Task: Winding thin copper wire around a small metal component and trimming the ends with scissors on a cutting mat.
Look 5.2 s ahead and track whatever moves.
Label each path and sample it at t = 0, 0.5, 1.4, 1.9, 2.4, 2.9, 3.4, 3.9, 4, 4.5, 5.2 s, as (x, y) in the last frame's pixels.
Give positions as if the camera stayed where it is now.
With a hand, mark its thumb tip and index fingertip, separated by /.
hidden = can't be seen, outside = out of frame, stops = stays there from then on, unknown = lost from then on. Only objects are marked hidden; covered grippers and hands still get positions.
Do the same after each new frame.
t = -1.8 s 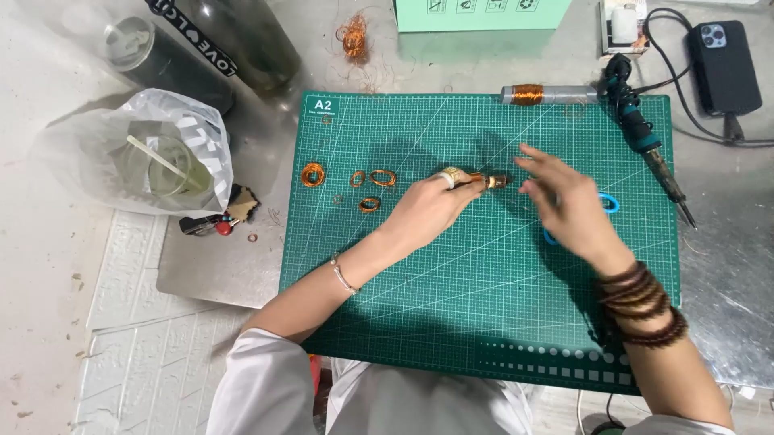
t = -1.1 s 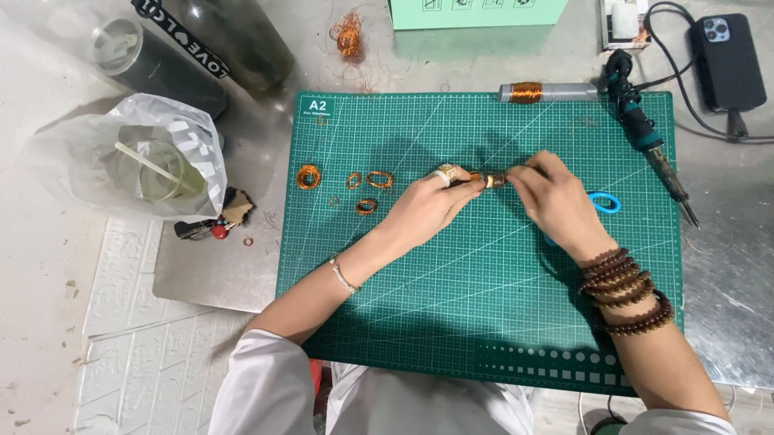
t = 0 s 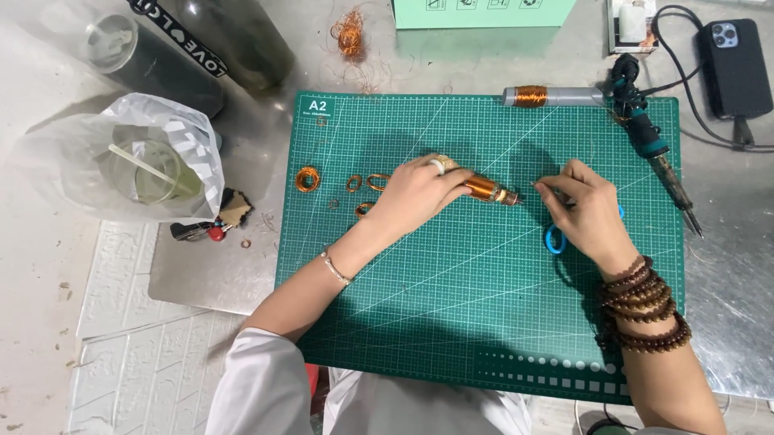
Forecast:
left hand: (470, 189)/(468, 178) (470, 197)/(460, 195) (511, 191)/(537, 177) (517, 201)/(531, 196) (516, 215)/(522, 209) (472, 195)/(481, 184) (472, 198)/(480, 189) (472, 199)/(481, 190) (471, 198)/(479, 189) stops
right hand: (540, 185)/(541, 187) (541, 188)/(539, 189) (535, 195)/(535, 190) (559, 190)/(537, 175) (529, 198)/(526, 196) (577, 183)/(568, 182) (627, 169)/(626, 174) (698, 166)/(692, 180) (707, 165)/(700, 175) (573, 211)/(581, 194) (584, 220)/(581, 201)

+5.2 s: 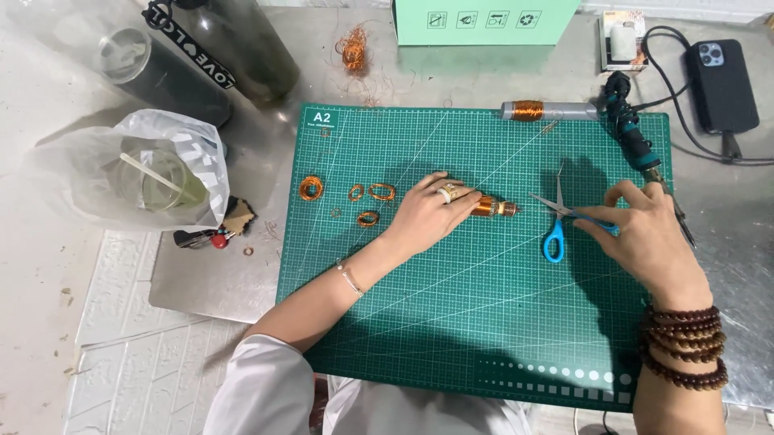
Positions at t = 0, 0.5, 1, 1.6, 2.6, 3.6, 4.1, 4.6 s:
left hand: (472, 207)/(478, 195) (472, 208)/(477, 196) (471, 207)/(477, 195) (470, 208)/(476, 197) (476, 209)/(480, 199) (476, 206)/(479, 197) (478, 201)/(481, 194) (458, 196)/(465, 187)
right hand: (583, 229)/(580, 211) (595, 212)/(591, 215) (642, 193)/(634, 204) (706, 188)/(705, 195) (569, 211)/(570, 202) (565, 211)/(572, 210) (547, 210)/(543, 210) (529, 210)/(521, 211)

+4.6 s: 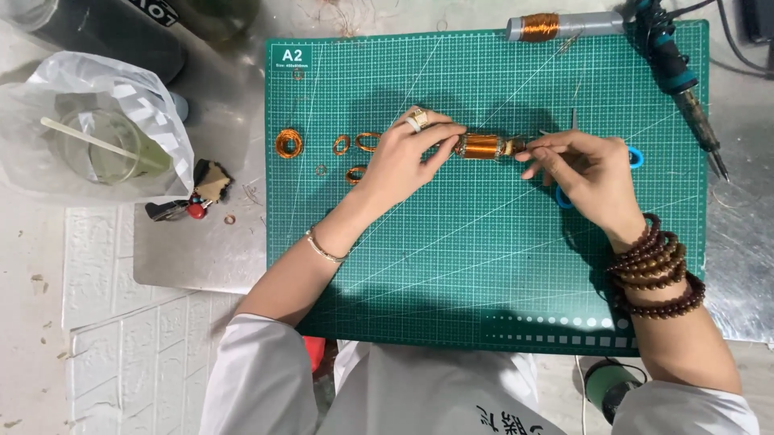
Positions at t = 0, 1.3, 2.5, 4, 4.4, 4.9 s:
left hand: (455, 140)/(464, 128) (464, 152)/(469, 134) (463, 153)/(466, 145) (464, 152)/(470, 135) (465, 152)/(469, 138) (467, 152)/(471, 141)
right hand: (539, 151)/(530, 152) (527, 148)/(515, 148) (535, 145)/(526, 141) (572, 130)/(565, 132) (587, 146)/(581, 140) (661, 127)/(664, 125)

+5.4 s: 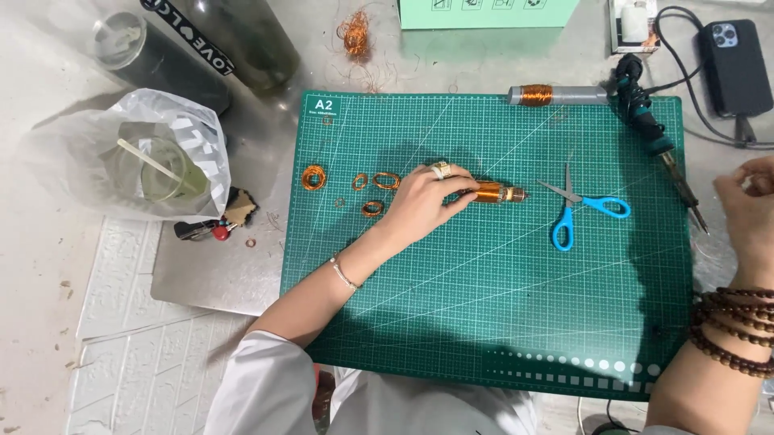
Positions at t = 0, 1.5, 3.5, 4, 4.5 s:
right hand: (732, 171)/(739, 175) (517, 198)/(521, 206) (682, 193)/(685, 208) (595, 206)/(597, 203) (551, 244)/(542, 249)

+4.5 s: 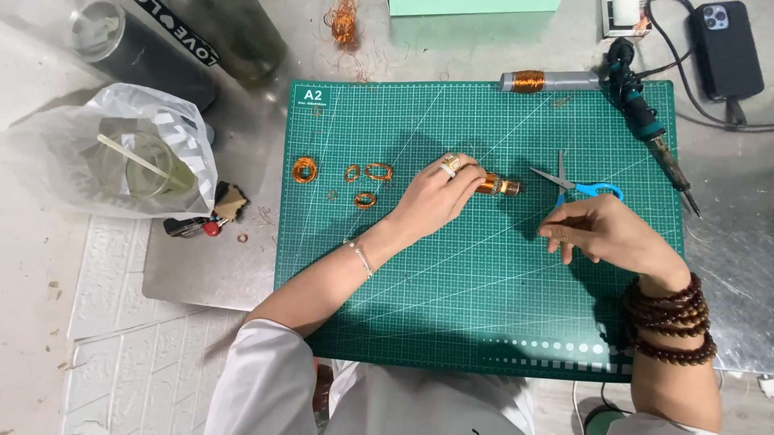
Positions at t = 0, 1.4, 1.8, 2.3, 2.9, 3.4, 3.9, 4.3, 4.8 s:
left hand: (478, 181)/(481, 173) (467, 163)/(473, 159) (468, 178)/(471, 167) (463, 176)/(462, 174) (446, 171)/(446, 170) (461, 170)/(460, 172) (446, 169)/(449, 170) (420, 165)/(424, 164) (413, 154)/(420, 154)
right hand: (546, 233)/(537, 239) (513, 187)/(507, 169) (517, 182)/(516, 177) (517, 184)/(517, 185) (519, 185)/(522, 197) (518, 182)/(521, 196) (521, 186)/(524, 199) (521, 184)/(525, 200) (521, 182)/(521, 190)

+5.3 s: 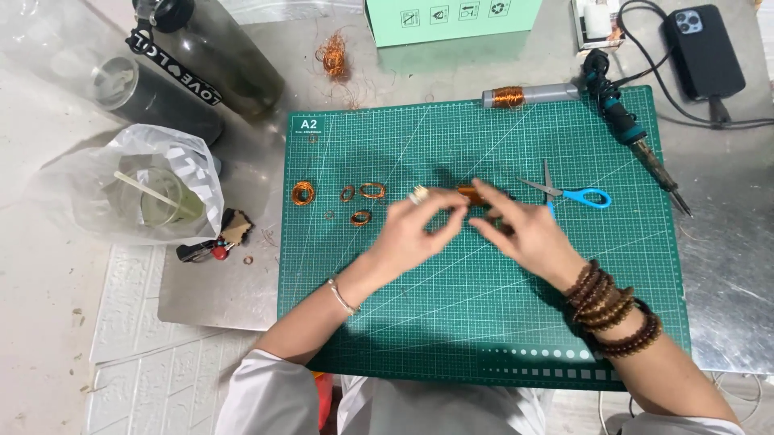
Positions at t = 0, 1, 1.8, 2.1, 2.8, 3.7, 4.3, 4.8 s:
left hand: (459, 212)/(467, 206) (459, 196)/(463, 192) (465, 204)/(466, 189) (464, 205)/(466, 190) (462, 205)/(463, 188) (462, 205)/(464, 188) stops
right hand: (477, 221)/(470, 186) (528, 200)/(510, 196) (537, 193)/(536, 190) (550, 191)/(554, 196) (608, 179)/(619, 187) (692, 140)/(680, 140) (552, 211)/(549, 209) (611, 198)/(616, 231)

